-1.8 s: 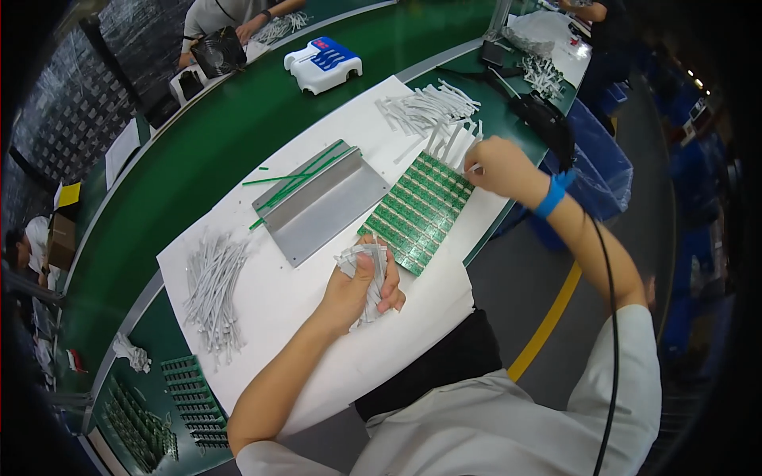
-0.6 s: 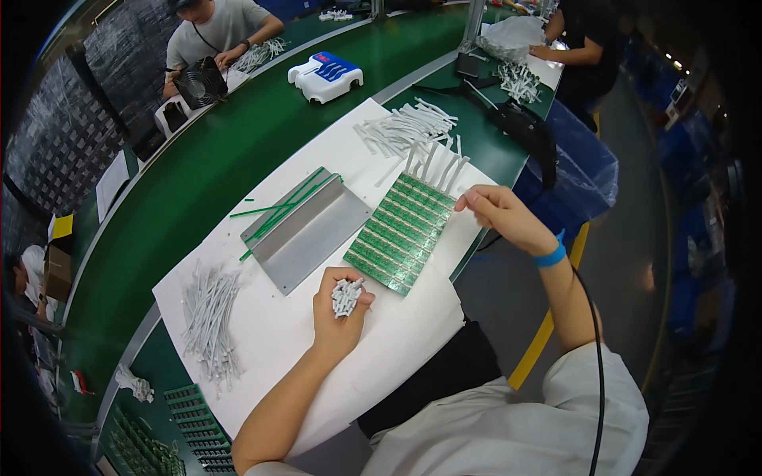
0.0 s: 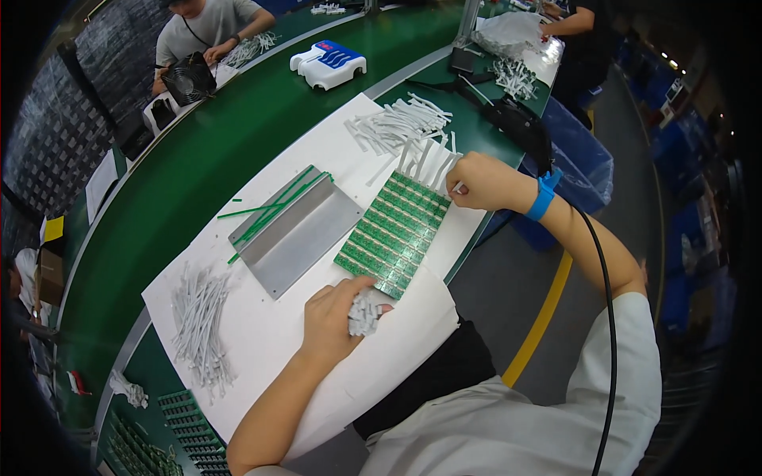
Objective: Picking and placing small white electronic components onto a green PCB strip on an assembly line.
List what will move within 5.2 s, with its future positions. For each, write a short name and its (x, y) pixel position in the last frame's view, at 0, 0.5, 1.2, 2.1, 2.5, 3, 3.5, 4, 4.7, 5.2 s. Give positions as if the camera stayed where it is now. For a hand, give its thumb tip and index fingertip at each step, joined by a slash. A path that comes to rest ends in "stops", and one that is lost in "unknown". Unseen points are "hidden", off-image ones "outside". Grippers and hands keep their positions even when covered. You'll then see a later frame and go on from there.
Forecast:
bundle of white ribbon cables: (363, 314) (379, 319) (375, 316) (428, 246) (430, 239) stops
white ribbon cable: (458, 188) (456, 186) (450, 185) (450, 179) stops
left hand: (381, 307)/(370, 280) (376, 304)/(387, 279) (386, 302)/(384, 281) (409, 253)/(427, 228) (418, 246)/(436, 217) (423, 245)/(436, 215) (422, 242)/(436, 212) (421, 237)/(432, 214) (421, 242)/(432, 216) (419, 243)/(431, 215)
right hand: (458, 195)/(457, 192) (456, 196)/(454, 192) (455, 196)/(452, 192) (450, 234)/(456, 220) (449, 238)/(452, 220) (443, 251)/(448, 215) (440, 252)/(449, 213) (441, 187)/(444, 188) (453, 218)/(455, 212) (449, 225)/(449, 210)

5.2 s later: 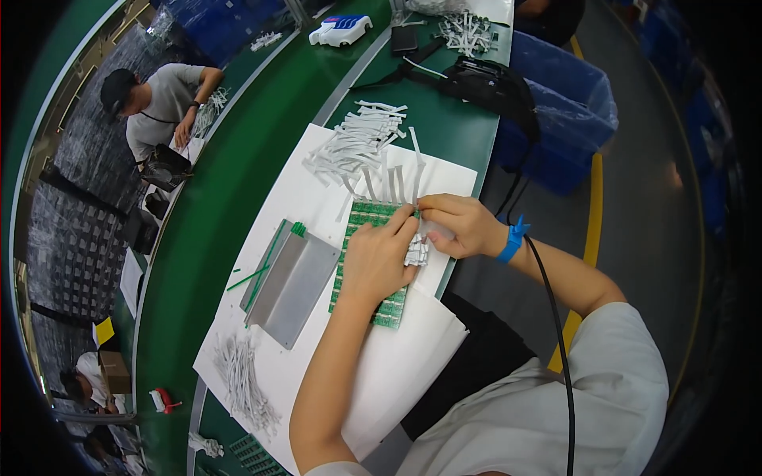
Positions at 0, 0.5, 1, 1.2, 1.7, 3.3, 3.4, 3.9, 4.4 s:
bundle of white ribbon cables: (417, 251) (414, 249) (319, 300) (325, 302) (339, 304) (377, 320) (377, 320) (377, 320) hidden
white ribbon cable: (418, 182) (416, 181) (435, 187) stops
white ribbon cable: hidden hidden hidden hidden (337, 279) (380, 192) stops
left hand: (408, 259)/(409, 230) (401, 260)/(407, 228) (299, 270)/(316, 266) (300, 270)/(326, 269) (315, 272)/(346, 262) (392, 317)/(368, 288) stops
right hand: (432, 233)/(427, 216) (428, 231)/(427, 218) (411, 270)/(397, 253) (414, 261)/(400, 251) (347, 284)/(343, 271) (384, 203)/(385, 193) stops

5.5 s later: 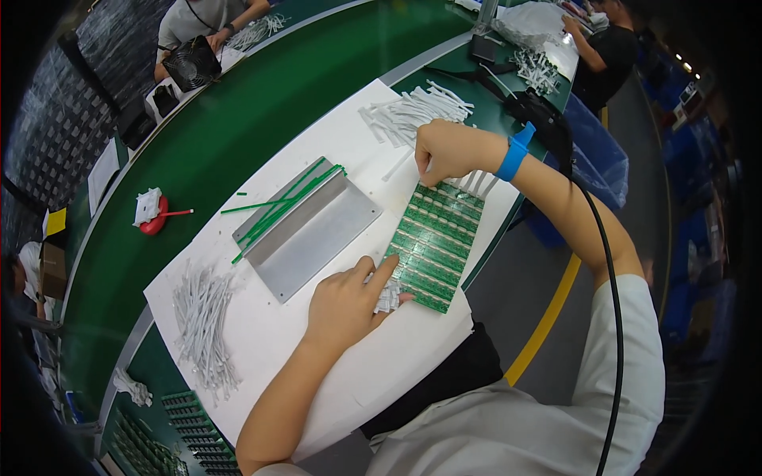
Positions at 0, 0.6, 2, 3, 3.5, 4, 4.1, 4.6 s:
bundle of white ribbon cables: (388, 295) (346, 281) (360, 278) (364, 288) (370, 291) (371, 292) (371, 292) (361, 284)
white ribbon cable: hidden (375, 251) (453, 179) (442, 173) stops
left hand: (406, 299)/(393, 262) (317, 248)/(356, 253) (362, 275)/(365, 263) (379, 288)/(375, 270) (387, 288)/(379, 272) (388, 290)/(380, 272) (388, 290)/(380, 273) (386, 282)/(370, 257)
right hand: (430, 182)/(431, 175) (380, 266)/(379, 236) (446, 192)/(442, 186) (443, 185)/(441, 178) stops

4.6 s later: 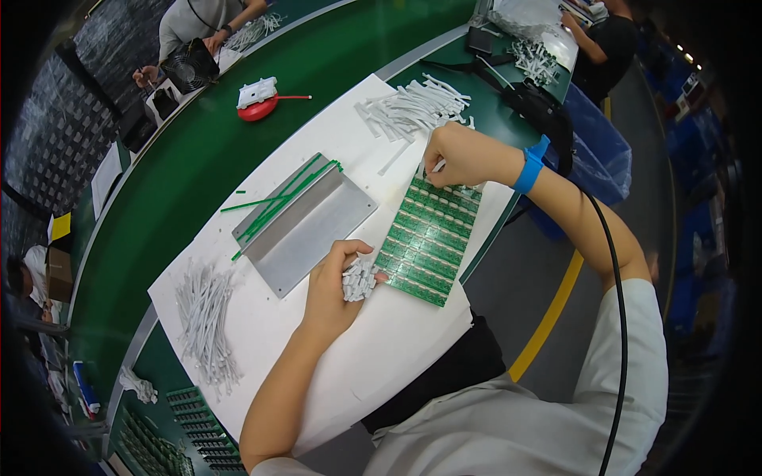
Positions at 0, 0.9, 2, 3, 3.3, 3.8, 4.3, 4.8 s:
bundle of white ribbon cables: (358, 277) (366, 282) (368, 291) (329, 266) (339, 270) (340, 271) (345, 269) (350, 271)
white ribbon cable: hidden hidden (380, 273) (444, 215) (457, 200) (457, 166) (458, 169) (451, 174)
left hand: (383, 275)/(366, 250) (382, 279)/(371, 256) (354, 262)/(397, 275) (346, 252)/(340, 254) (365, 258)/(353, 258) (367, 259)/(355, 259) (370, 262)/(358, 258) (371, 268)/(362, 257)
right hand: (436, 178)/(433, 172) (438, 178)/(434, 174) (385, 280)/(379, 264) (439, 214)/(425, 218) (441, 204)/(441, 199) (451, 175)/(451, 171) (452, 177)/(451, 174) (450, 179)/(451, 177)

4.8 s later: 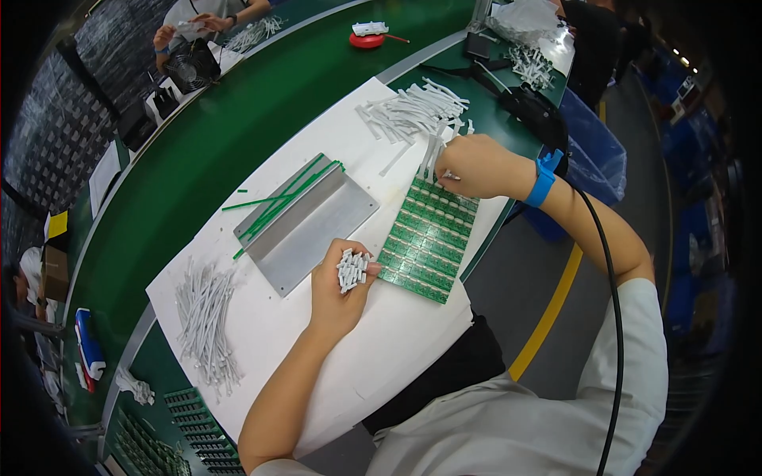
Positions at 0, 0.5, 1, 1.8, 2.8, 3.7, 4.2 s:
bundle of white ribbon cables: (351, 270) (359, 270) (363, 273) (389, 291) (344, 267) (335, 269) (396, 304)
white ribbon cable: (450, 175) (446, 174) (444, 172) (443, 166) hidden (448, 155) (448, 155)
white ribbon cable: hidden hidden hidden hidden hidden (428, 204) (457, 173)
left hand: (372, 267)/(364, 256) (379, 263)/(369, 256) (379, 266)/(372, 259) (399, 287)/(390, 261) (359, 256)/(360, 257) (358, 260)/(353, 261) (389, 291)/(404, 266)
right hand: (449, 180)/(450, 178) (448, 180)/(448, 176) (445, 180)/(445, 175) (442, 179)/(440, 174) (440, 195)/(437, 176) (434, 211)/(426, 213) (454, 177)/(453, 176)

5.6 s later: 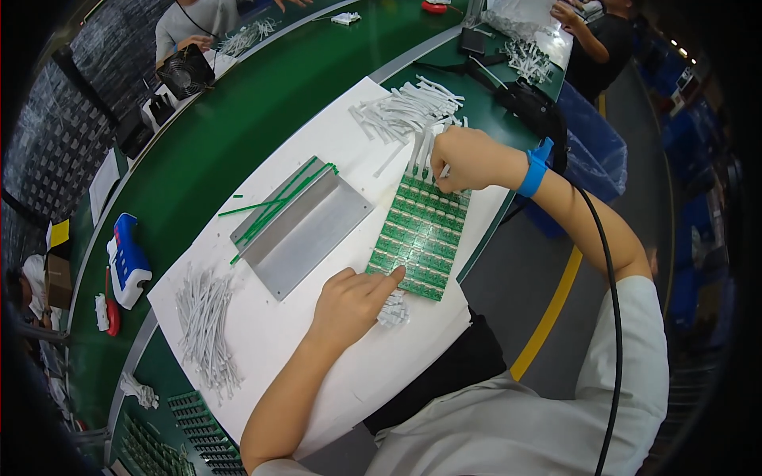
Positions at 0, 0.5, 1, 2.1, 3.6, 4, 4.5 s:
bundle of white ribbon cables: (393, 309) (391, 311) (391, 313) (388, 308) (393, 313) (375, 307) (359, 295)
white ribbon cable: (444, 171) (439, 168) (442, 168) (456, 141) (461, 272) (451, 309) (431, 287)
left hand: (381, 293)/(400, 271) (396, 295)/(399, 274) (382, 296)/(400, 273) (391, 295)/(397, 274) (427, 310)/(429, 300) (415, 296)/(419, 303) (405, 286)/(402, 288)
right hand: (447, 182)/(445, 175) (446, 181)/(444, 176) (446, 183)/(443, 178) (446, 152)/(450, 157) (463, 268)/(462, 268) (450, 306)/(449, 301) (434, 301)/(426, 276)

